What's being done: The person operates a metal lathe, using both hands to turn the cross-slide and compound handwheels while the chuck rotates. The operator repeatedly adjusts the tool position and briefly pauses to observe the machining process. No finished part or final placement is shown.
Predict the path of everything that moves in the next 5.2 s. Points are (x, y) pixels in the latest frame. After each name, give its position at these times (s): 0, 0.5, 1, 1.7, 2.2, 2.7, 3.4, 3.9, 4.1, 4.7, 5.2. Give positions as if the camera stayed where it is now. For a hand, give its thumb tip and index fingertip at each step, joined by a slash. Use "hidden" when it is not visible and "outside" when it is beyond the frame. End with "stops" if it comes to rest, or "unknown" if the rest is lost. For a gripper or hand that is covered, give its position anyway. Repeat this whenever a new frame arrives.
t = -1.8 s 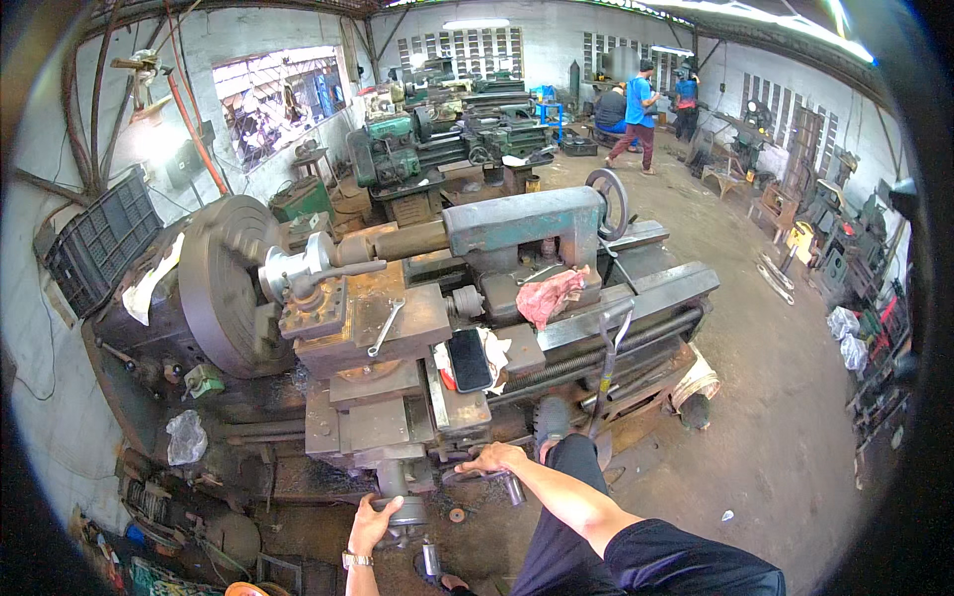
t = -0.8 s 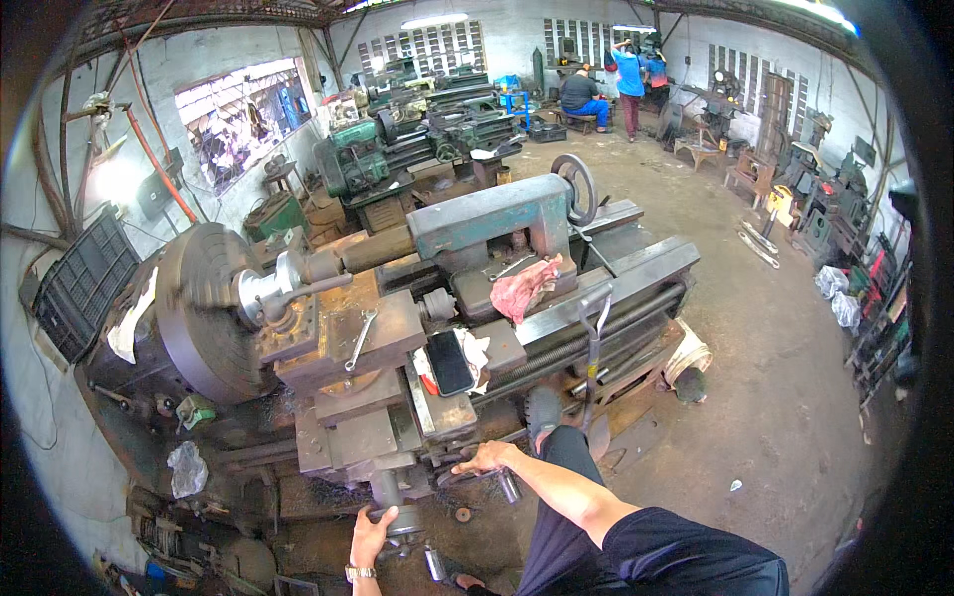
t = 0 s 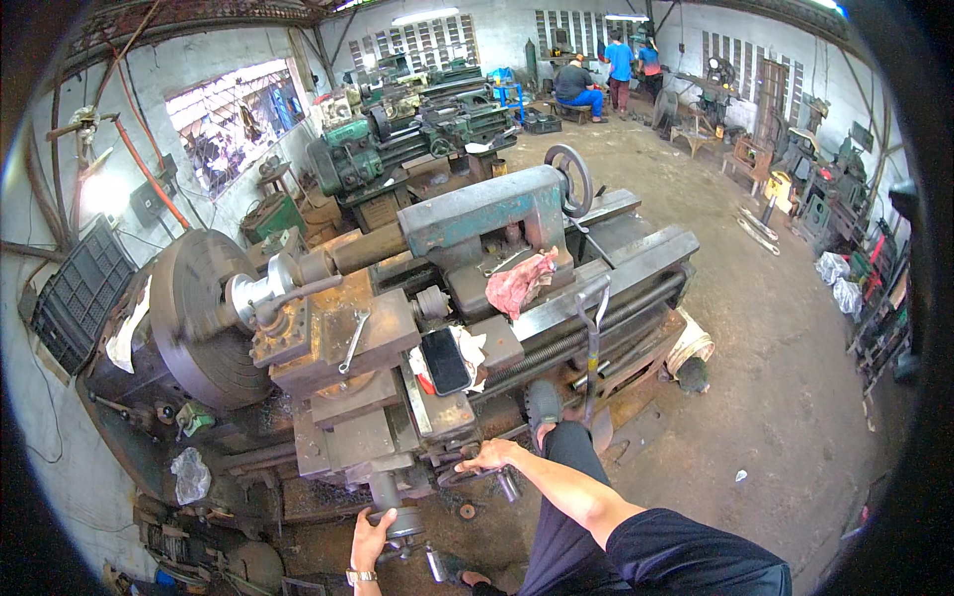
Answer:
right hand: (456, 471)/(484, 475) (460, 469)/(484, 472) (463, 468)/(483, 473) (465, 465)/(483, 473) (468, 464)/(480, 472) (471, 464)/(480, 467) (481, 457)/(488, 456) stops

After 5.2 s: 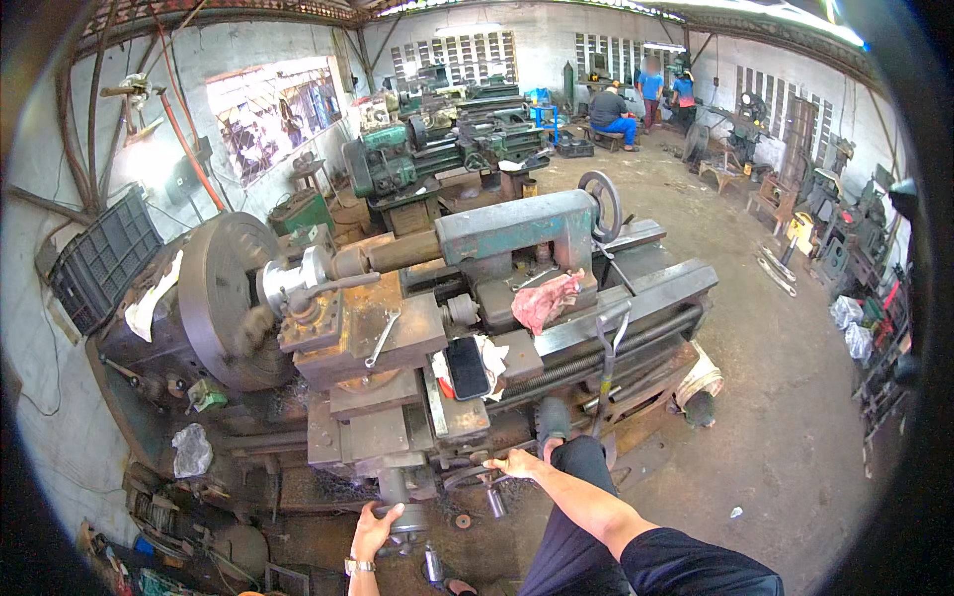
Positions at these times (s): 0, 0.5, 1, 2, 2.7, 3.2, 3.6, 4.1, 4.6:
left hand: (402, 508)/(372, 506) (403, 509)/(371, 505) (403, 508)/(374, 504) (403, 510)/(375, 508) (405, 504)/(384, 486) (350, 439)/(334, 406) (416, 522)/(370, 500) (414, 521)/(370, 500) (414, 513)/(369, 498)
right hand: (483, 464)/(496, 465) (482, 462)/(500, 466) (483, 463)/(495, 466) (453, 484)/(483, 476) (458, 480)/(481, 471) stops

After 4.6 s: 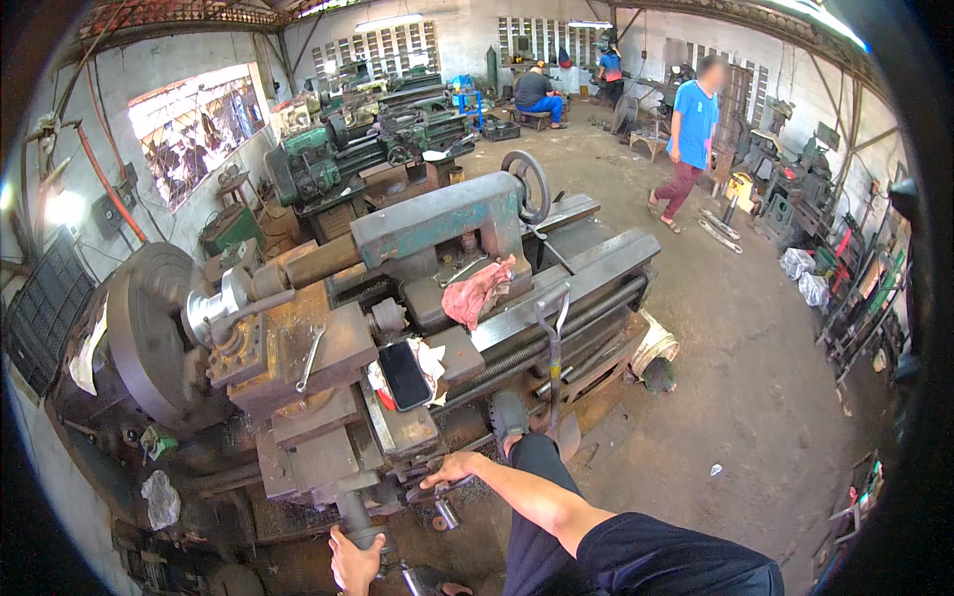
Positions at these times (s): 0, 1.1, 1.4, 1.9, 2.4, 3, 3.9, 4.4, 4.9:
left hand: (380, 534)/(333, 525) (380, 534)/(330, 526) (378, 537)/(334, 525) (397, 531)/(344, 525) (399, 524)/(351, 525) (402, 523)/(354, 521) (397, 532)/(340, 525) (385, 534)/(342, 530) (384, 533)/(342, 532)
right hand: (422, 489)/(445, 483) (421, 486)/(445, 481) (428, 488)/(448, 481) (445, 472)/(457, 474) (454, 460)/(464, 449) (443, 470)/(461, 465) (432, 489)/(458, 484) (435, 489)/(462, 472) (437, 486)/(466, 469)

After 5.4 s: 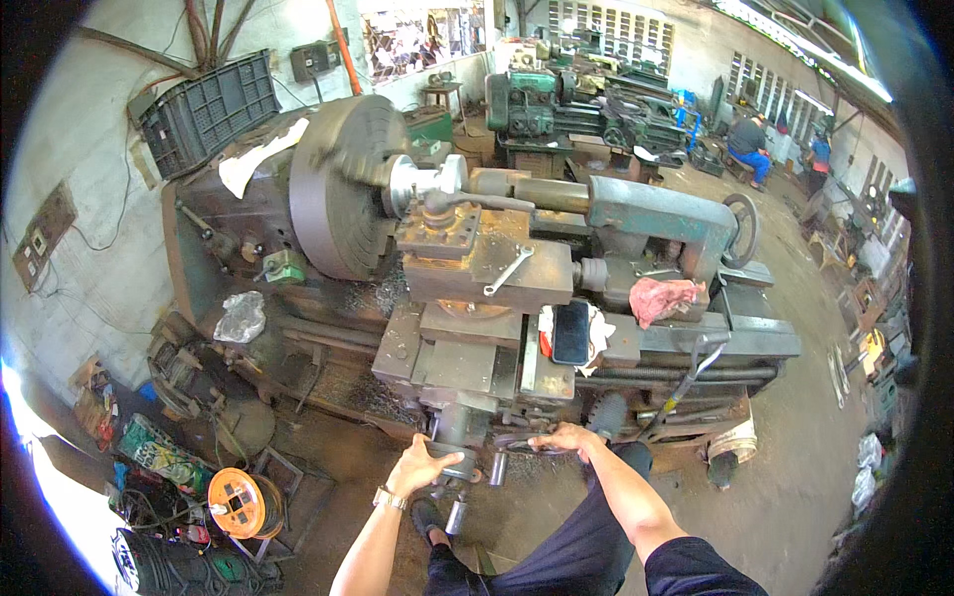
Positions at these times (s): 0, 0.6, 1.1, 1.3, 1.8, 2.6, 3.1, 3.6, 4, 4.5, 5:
left hand: (463, 457)/(424, 445) (461, 458)/(423, 446) (463, 458)/(423, 446) (461, 456)/(425, 441) (466, 457)/(426, 443) (467, 452)/(425, 435) (467, 452)/(424, 440) (384, 424)/(406, 436) (445, 479)/(456, 451) (508, 476)/(513, 457) (471, 447)/(472, 439)
right hand: (529, 444)/(540, 452) (533, 444)/(542, 448) (536, 444)/(554, 436) (539, 445)/(555, 447) (541, 442)/(549, 441) (513, 439)/(533, 442) (516, 438)/(543, 442) (557, 417)/(556, 425) (538, 468)/(522, 460) (504, 511)/(496, 511) (510, 485)/(511, 498)

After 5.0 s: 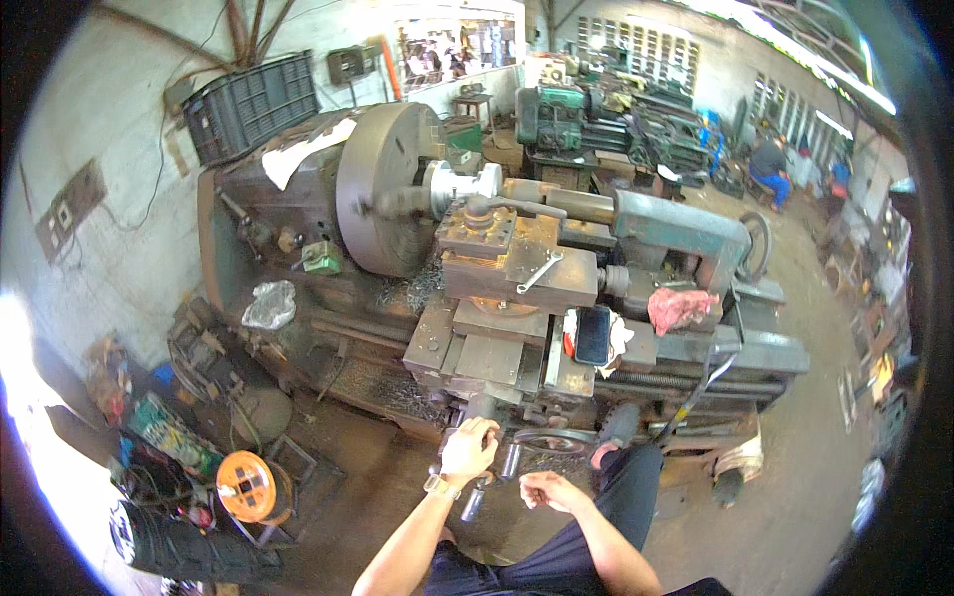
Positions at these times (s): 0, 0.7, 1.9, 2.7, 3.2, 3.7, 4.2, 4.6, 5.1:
left hand: (491, 437)/(493, 430) (466, 394)/(471, 416) (501, 418)/(488, 429) (513, 435)/(499, 448) (513, 437)/(500, 449) (516, 445)/(505, 457) (515, 486)/(507, 495) (500, 429)/(496, 428) (496, 427)/(491, 423)
right hand: (525, 478)/(525, 492) (503, 511)/(525, 521) (547, 445)/(546, 464) (529, 476)/(532, 493) (524, 481)/(528, 498) (529, 490)/(537, 504) (534, 498)/(540, 510) (530, 492)/(535, 503) (518, 467)/(517, 469)

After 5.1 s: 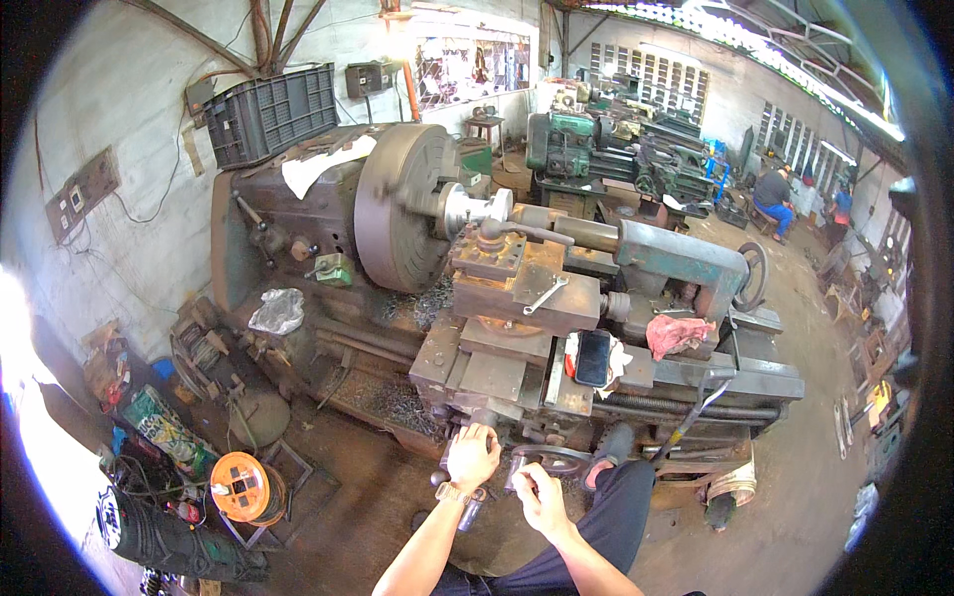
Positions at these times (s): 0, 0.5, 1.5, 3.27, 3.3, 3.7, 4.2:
left hand: (496, 441)/(491, 437) (492, 441)/(488, 439) (496, 505)/(499, 515) (492, 458)/(460, 433) stops
right hand: (516, 478)/(516, 481) (506, 496)/(510, 502) (502, 547)/(501, 550) (554, 449)/(571, 452) (551, 451)/(570, 454) (539, 446)/(569, 453) (530, 450)/(545, 457)

